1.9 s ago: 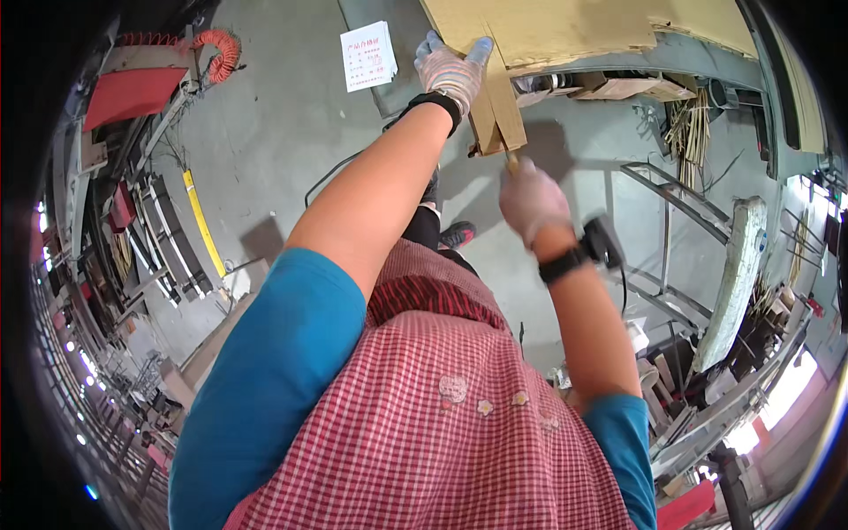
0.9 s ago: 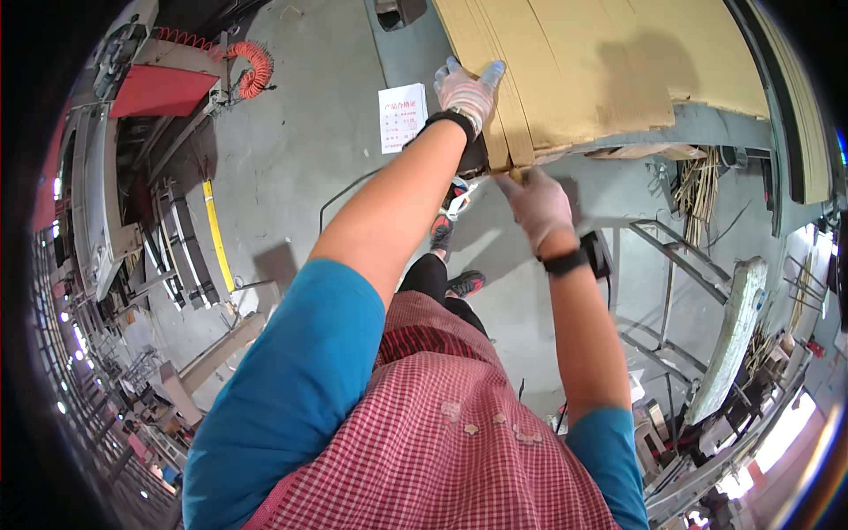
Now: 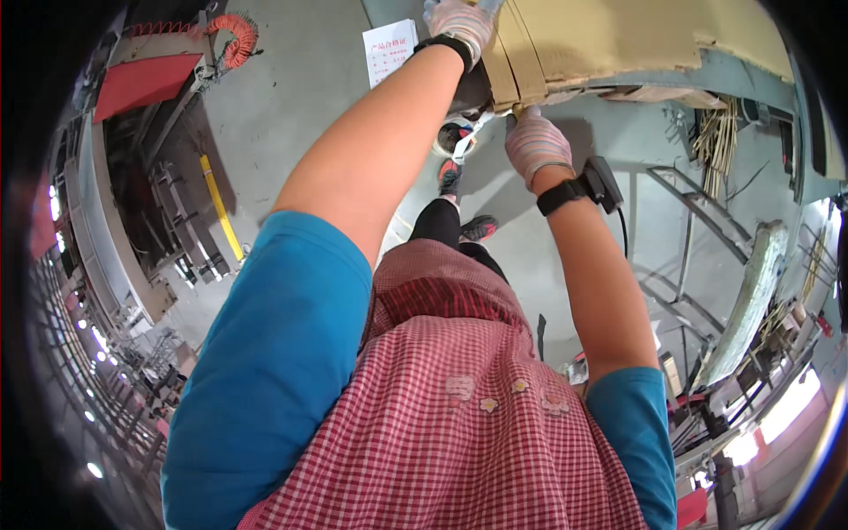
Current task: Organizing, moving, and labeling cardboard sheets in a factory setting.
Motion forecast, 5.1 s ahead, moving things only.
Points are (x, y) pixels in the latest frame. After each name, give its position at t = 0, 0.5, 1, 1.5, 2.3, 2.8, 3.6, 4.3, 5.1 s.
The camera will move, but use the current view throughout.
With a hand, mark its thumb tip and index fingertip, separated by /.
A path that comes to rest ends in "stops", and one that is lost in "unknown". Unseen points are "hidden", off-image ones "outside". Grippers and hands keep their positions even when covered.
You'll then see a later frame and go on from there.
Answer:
wooden-handled knife: (518, 113) (509, 144) (493, 209) hidden hidden hidden hidden hidden hidden
narrow bundle of cardboard strips: (493, 60) (493, 60) (493, 60) outside (466, 26) (525, 198) (746, 240) (797, 107) hidden
left hand: outside outside outside (496, 71)/(487, 59) (528, 173)/(523, 169) (531, 224)/(540, 229) (768, 83)/(749, 76) unknown
right hand: (512, 124)/(525, 131) (503, 147)/(517, 150) (482, 218)/(482, 220) (533, 91)/(530, 86) (526, 91)/(518, 105) (550, 341)/(547, 323) (692, 331)/(688, 307) (793, 250)/(786, 238) (815, 209)/(804, 204)

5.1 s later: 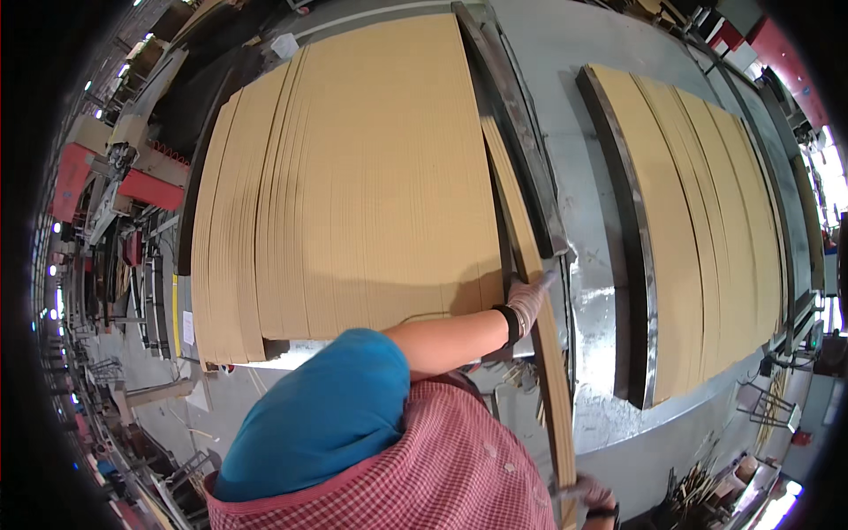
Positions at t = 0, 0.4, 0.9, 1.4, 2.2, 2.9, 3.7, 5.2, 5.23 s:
narrow bundle of cardboard strips: (537, 281) (513, 182) (502, 172) (507, 183) hidden hidden hidden hidden hidden
dark square steel tube: (195, 179) (195, 179) (195, 179) (195, 179) (195, 179) (195, 179) (200, 235) (206, 163) (206, 163)
dark square steel tube: (517, 132) (517, 132) (517, 132) (535, 140) (613, 119) stops
left hand: (552, 268)/(532, 283) (518, 284)/(508, 248) (511, 281)/(507, 246) (518, 313)/(517, 275) (206, 377)/(209, 364) (230, 310)/(233, 297) (210, 305)/(220, 292) (223, 117)/(230, 123) (227, 111)/(233, 116)
right hand: (566, 478)/(555, 469) (520, 255)/(511, 258) (519, 298)/(523, 281) (550, 220)/(566, 208) (274, 395)/(270, 389) (208, 386)/(213, 380) (201, 284)/(210, 274) (244, 132)/(255, 122) (245, 133)/(255, 124)

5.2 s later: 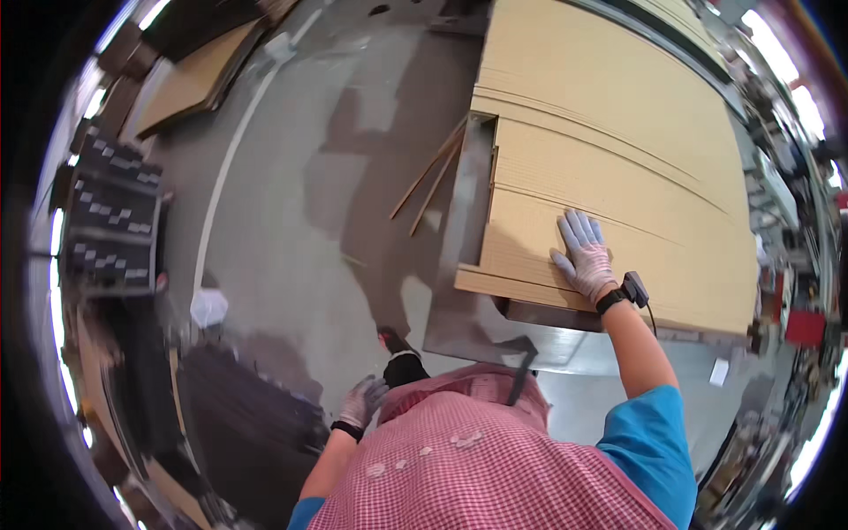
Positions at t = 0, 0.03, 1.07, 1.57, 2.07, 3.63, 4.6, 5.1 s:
dark square steel tube: (596, 322) (596, 322) (596, 322) (596, 322) (674, 381) hidden hidden (583, 253)
dark square steel tube: (540, 3) (540, 3) (540, 3) (540, 3) (646, 83) hidden hidden outside
long gray square steel tube: hidden hidden hidden hidden hidden hidden (487, 182) (403, 130)
left hand: (368, 381)/(373, 375) (355, 373)/(361, 368) (307, 158)/(310, 164) (472, 1)/(477, 5) (582, 1)/(571, 2) (358, 140)/(357, 144) (369, 188)/(370, 197) (432, 99)/(437, 118)
right hand: (557, 254)/(565, 218) (558, 255)/(567, 219) (595, 156)/(621, 161) (573, 144)/(600, 153) (588, 355)/(568, 383) (468, 205)/(492, 212) (414, 213)/(440, 224) (273, 326)/(297, 349)

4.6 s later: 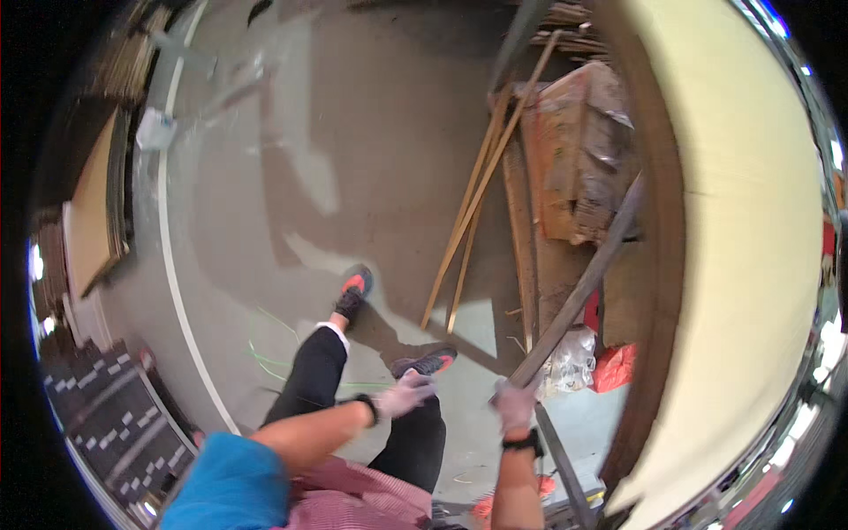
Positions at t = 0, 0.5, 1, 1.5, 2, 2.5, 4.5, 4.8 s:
large stack of slit cardboard sheets: (749, 238) (749, 238) (749, 238) (749, 238) (749, 238) (700, 265) (765, 261) (765, 261)
long gray square steel tube: (583, 289) (488, 361) (399, 474) (535, 328) (568, 311) (662, 299) (706, 299) (620, 279)
left hand: (434, 389)/(434, 384) (543, 313)/(550, 327) unknown
right hand: (503, 381)/(535, 369) outside outside outside outside outside outside outside

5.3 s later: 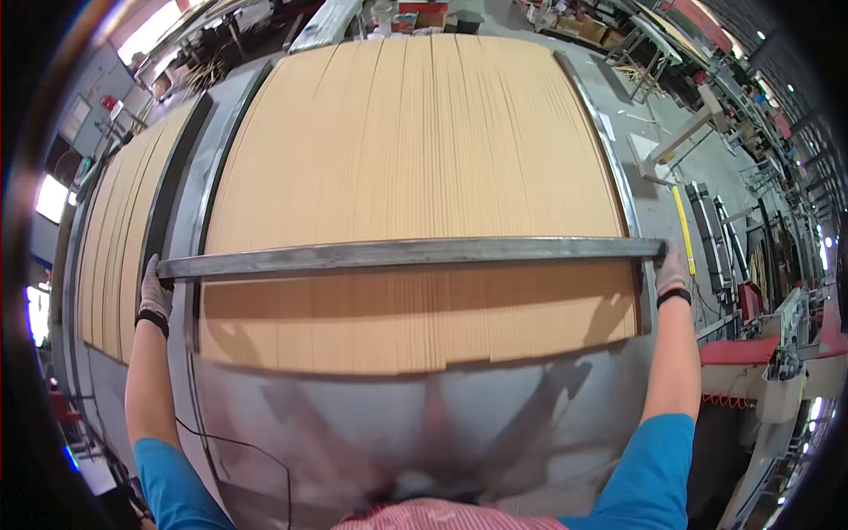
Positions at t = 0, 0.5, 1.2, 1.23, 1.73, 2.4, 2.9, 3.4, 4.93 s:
large stack of slit cardboard sheets: (417, 192) (417, 192) (431, 245) (430, 252) (424, 311) (434, 351) (434, 351) (434, 351) (442, 331)
dark square steel tube: (612, 166) (647, 148) (650, 228) (652, 238) (660, 327) (647, 365) stops
dark square steel tube: (219, 166) (228, 145) (226, 200) (223, 206) (211, 305) (234, 468) stops
long gray square steel tube: (413, 252) (435, 297) (435, 297) (435, 297) (435, 297) (436, 359) (421, 514) (422, 484) (437, 437)
left hand: (162, 247)/(168, 251) (188, 253)/(190, 251) (217, 341)/(203, 348) (217, 349)/(204, 355) (227, 426)/(217, 423) (194, 399)/(203, 393) (223, 502)/(228, 493) (228, 487)/(228, 474) (191, 415)/(192, 406)
right hand: (683, 243)/(674, 245) (658, 240)/(665, 243) (650, 345)/(660, 356) (650, 353)/(661, 363) (642, 428)/(651, 431) (717, 368)/(708, 361) (652, 485)/(646, 475) (668, 473)/(663, 462) (676, 436)/(671, 423)

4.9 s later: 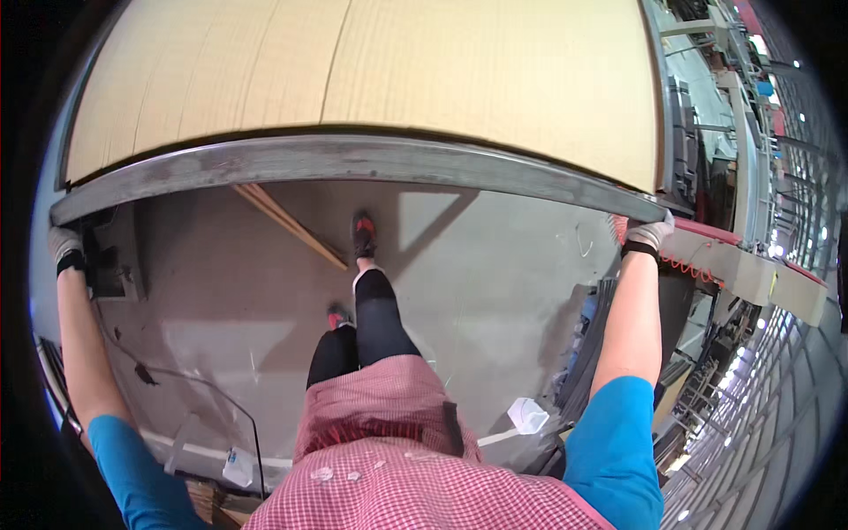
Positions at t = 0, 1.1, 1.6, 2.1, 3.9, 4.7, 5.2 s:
large stack of slit cardboard sheets: (378, 60) outside stops
long gray square steel tube: (360, 158) (369, 167) (351, 268) (412, 162) hidden hidden hidden
left hand: (63, 203)/(67, 190) (79, 197)/(87, 186) (142, 221)/(124, 218) (363, 440)/(360, 432) (560, 156)/(535, 144) (554, 213)/(531, 227) (562, 219)/(541, 241)
right hand: (668, 205)/(660, 191) (674, 198)/(660, 187) (574, 293)/(570, 295) (454, 172)/(449, 175) unknown

